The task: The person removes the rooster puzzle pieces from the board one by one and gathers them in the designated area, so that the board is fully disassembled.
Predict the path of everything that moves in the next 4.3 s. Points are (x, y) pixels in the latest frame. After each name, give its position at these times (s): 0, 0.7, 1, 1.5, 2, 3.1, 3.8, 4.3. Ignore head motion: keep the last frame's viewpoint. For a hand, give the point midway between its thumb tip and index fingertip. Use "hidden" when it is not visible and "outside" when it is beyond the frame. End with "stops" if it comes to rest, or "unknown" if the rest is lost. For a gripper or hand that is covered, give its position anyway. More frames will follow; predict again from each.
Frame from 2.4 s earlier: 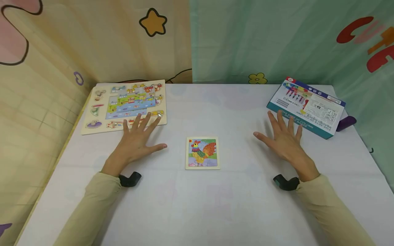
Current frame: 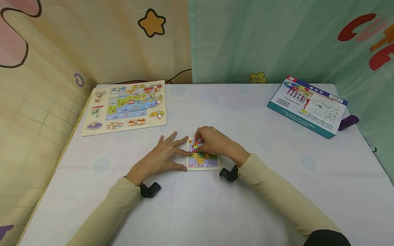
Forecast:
rooster head puzzle piece with sun: (193, 144) (193, 144) (194, 144) (195, 143) (216, 141) (230, 142) hidden hidden
right hand: (194, 146) (193, 146) (193, 143) (195, 140) (217, 138) (232, 139) (211, 142) (198, 146)

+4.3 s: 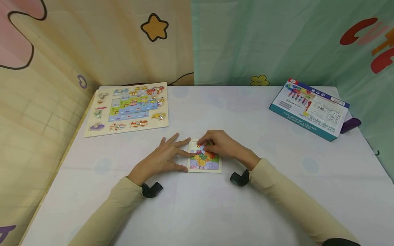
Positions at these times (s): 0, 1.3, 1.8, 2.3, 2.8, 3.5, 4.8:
blue puzzle piece with red comb: (203, 146) (203, 146) (203, 146) (205, 144) (221, 141) (244, 145) (243, 145)
right hand: (199, 147) (201, 145) (201, 147) (204, 144) (221, 141) (245, 142) (242, 141)

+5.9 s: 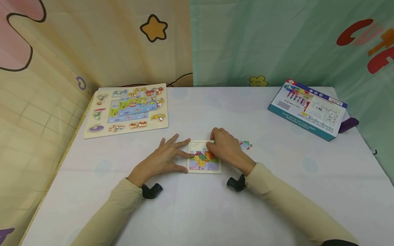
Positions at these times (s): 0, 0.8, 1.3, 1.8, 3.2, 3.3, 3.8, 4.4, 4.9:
green corner puzzle piece with red tail: hidden hidden (213, 146) (214, 148) (256, 145) stops
right hand: (209, 143) (209, 142) (206, 144) (212, 145) (257, 142) (257, 142) (258, 142) (259, 143) (228, 147)

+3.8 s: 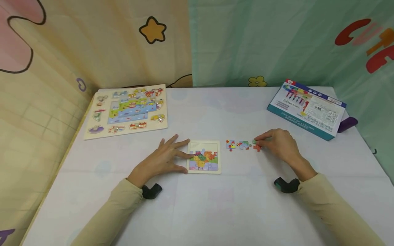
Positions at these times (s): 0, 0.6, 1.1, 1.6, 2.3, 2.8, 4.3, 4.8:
purple and green rooster chest puzzle piece: (195, 157) (195, 157) (195, 157) (195, 157) (194, 157) (194, 156) (220, 157) (231, 157)
right hand: (257, 142) (258, 143) (227, 147) (195, 158) (196, 158) (196, 158) (224, 154) (234, 155)

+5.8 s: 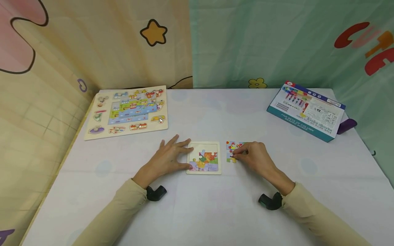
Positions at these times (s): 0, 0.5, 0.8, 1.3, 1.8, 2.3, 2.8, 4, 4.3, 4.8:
green and yellow rooster body puzzle piece: (203, 158) (203, 158) (203, 158) (203, 157) (203, 157) (206, 156) (233, 158) (244, 159) stops
right hand: (234, 157) (225, 156) (209, 156) (206, 157) (205, 157) (208, 156) (237, 155) (248, 156) (246, 154) (219, 156)

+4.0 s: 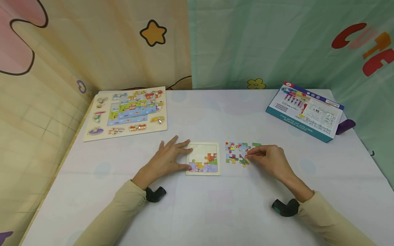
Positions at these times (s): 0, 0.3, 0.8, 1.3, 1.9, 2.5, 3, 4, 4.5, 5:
orange and green lower tail puzzle piece: (212, 158) (212, 158) (212, 158) (211, 158) (211, 159) (219, 157) (249, 155) (256, 159) stops
right hand: (248, 156) (246, 155) (219, 157) (213, 160) (214, 159) (224, 157) (253, 153) (260, 158) (259, 158) (233, 157)

